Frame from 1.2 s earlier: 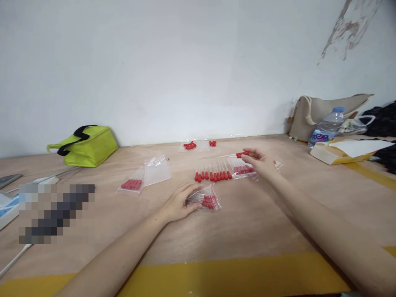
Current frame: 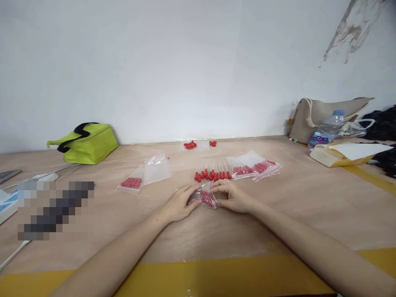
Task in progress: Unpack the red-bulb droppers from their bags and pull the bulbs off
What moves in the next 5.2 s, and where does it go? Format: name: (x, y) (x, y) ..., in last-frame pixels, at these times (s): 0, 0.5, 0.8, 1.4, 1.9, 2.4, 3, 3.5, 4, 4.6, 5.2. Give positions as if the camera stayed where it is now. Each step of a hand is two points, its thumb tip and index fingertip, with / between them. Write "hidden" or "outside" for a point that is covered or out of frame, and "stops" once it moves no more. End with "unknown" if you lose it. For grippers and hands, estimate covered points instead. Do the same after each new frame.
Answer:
clear zip bag 1: (201, 196) (200, 198) (201, 199) (202, 199) (202, 198) (200, 204) (159, 166) (159, 173) stops
clear zip bag 2: (134, 178) (134, 178) (134, 178) (134, 178) (134, 178) (134, 178) (134, 178) (131, 194) (126, 221) (213, 211) (217, 202)
bunch of red-bulb droppers 2: (205, 198) (209, 197) (213, 197) (240, 173) (226, 166) (222, 170) (225, 172) (225, 172) (225, 172) (225, 172) hidden
bunch of red-bulb droppers 3: hidden hidden hidden hidden hidden hidden hidden hidden hidden (204, 213) (212, 204)
bunch of red-bulb droppers 4: hidden hidden hidden hidden hidden hidden hidden hidden hidden (204, 205) (212, 192)
left hand: (201, 201)/(204, 187) (204, 203)/(206, 186) (203, 204)/(206, 187) (202, 208)/(210, 188) (203, 212)/(213, 203) (196, 193)/(195, 187) (156, 166)/(152, 161) unknown
right hand: (213, 204)/(207, 195) (216, 204)/(210, 196) (220, 205)/(214, 195) (246, 167)/(246, 166) (227, 168)/(222, 163) (226, 173)/(222, 167) (230, 177)/(227, 172) (230, 177)/(227, 173) (225, 181)/(223, 173) (218, 197)/(214, 187) (217, 192)/(213, 186)

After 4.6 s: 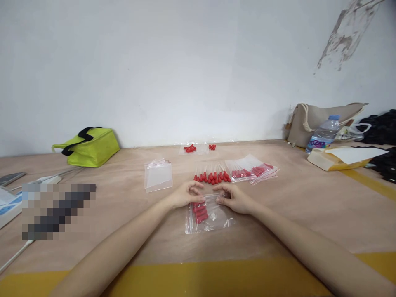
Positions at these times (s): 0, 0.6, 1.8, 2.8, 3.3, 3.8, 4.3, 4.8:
clear zip bag 2: (209, 213) (212, 203) (216, 220) (211, 203) stops
bunch of red-bulb droppers 3: (203, 216) (211, 207) (213, 216) (209, 207) (208, 205) (207, 203) (204, 200) (199, 202)
bunch of red-bulb droppers 4: (202, 208) (210, 195) (211, 208) (209, 197) (208, 196) stops
left hand: (207, 202)/(205, 189) (201, 202)/(198, 198) (205, 205)/(204, 201) (196, 198)/(202, 196) (199, 203)/(201, 202) (204, 211)/(202, 206) (199, 202)/(204, 198) (204, 210)/(201, 202)
right hand: (217, 200)/(212, 191) (216, 195)/(212, 189) (203, 201)/(200, 203) (217, 216)/(212, 198) (221, 203)/(223, 198) (217, 204)/(223, 200) (218, 203)/(223, 199) (219, 201)/(224, 199)

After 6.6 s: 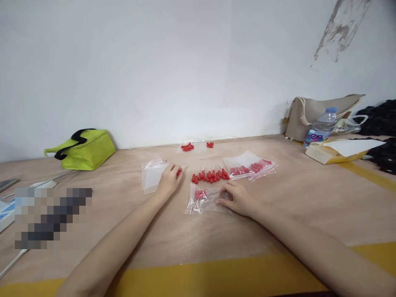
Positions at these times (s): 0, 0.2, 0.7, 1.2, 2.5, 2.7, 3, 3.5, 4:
bunch of red-bulb droppers 3: (181, 172) (187, 174) (188, 176) stops
bunch of red-bulb droppers 4: (204, 196) (204, 196) (204, 196) (204, 196) (201, 197) (200, 197) (196, 198) (151, 163) (200, 174)
left hand: (183, 171)/(183, 173) (193, 175)/(190, 175) (184, 172)/(186, 173) (192, 171)/(191, 170) (199, 200)/(201, 198) (196, 198)/(198, 200) (193, 201)/(197, 198) (151, 166)/(147, 160) (197, 174)/(203, 173)

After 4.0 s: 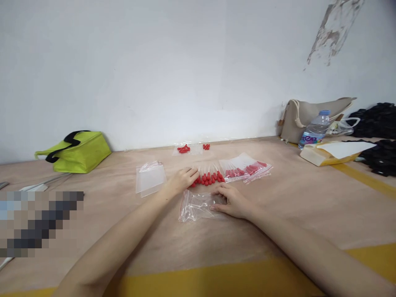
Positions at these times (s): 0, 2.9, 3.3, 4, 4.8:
clear zip bag 2: (202, 207) (138, 186) stops
clear zip bag 3: (247, 164) (254, 155) (202, 216) (196, 216) (190, 220)
bunch of red-bulb droppers 5: hidden (252, 159) (208, 223) (197, 223) (192, 225)
bunch of red-bulb droppers 6: hidden (259, 154) (205, 210) (197, 209) (193, 216)
left hand: (193, 177)/(199, 175) (180, 193)/(182, 184) (185, 204)/(188, 188) (200, 211)/(208, 200) (195, 206)/(201, 209)
right hand: (213, 208)/(212, 197) (273, 152)/(270, 156) (211, 194)/(215, 194) (205, 210)/(210, 193) (203, 211)/(203, 209)

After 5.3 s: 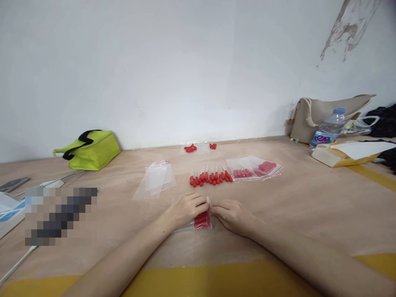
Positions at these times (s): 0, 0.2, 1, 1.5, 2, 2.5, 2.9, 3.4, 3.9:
clear zip bag 3: (195, 218) (197, 220) (199, 217) (201, 210) stops
bunch of red-bulb droppers 5: (199, 222) (200, 224) (204, 220) (207, 212) (207, 210) (209, 208) (215, 206) (221, 201) (245, 161)
bunch of red-bulb droppers 6: (200, 216) (201, 219) (201, 210) (205, 204) stops
left hand: (206, 208)/(207, 208) (207, 211)/(205, 213) (203, 229)/(209, 198) (206, 219)/(208, 198) stops
right hand: (217, 211)/(207, 214) (216, 212)/(214, 218) (217, 208)/(208, 206) (216, 213)/(208, 201) (214, 217)/(213, 206) (215, 218)/(215, 207) (220, 213)/(220, 203) (225, 197)/(226, 194) (251, 161)/(252, 156)

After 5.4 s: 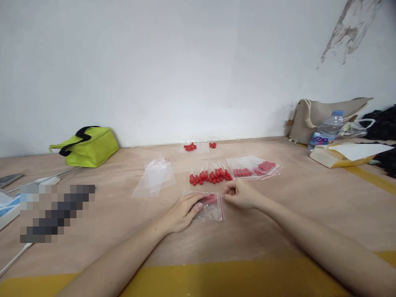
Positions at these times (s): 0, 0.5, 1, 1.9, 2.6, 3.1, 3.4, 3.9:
clear zip bag 3: (203, 208) (203, 208) (206, 206) (206, 203) (207, 202) stops
bunch of red-bulb droppers 6: (207, 200) (209, 200) (208, 200) (220, 199) (214, 167) (209, 174) stops
left hand: (203, 207)/(209, 196) (202, 215)/(209, 195) stops
right hand: (224, 194)/(223, 197) (215, 203)/(216, 201) (219, 204)/(210, 199) (226, 191)/(223, 190) (217, 168)/(211, 166) (209, 175)/(207, 173) (218, 182)/(225, 189) (216, 197)/(221, 199)

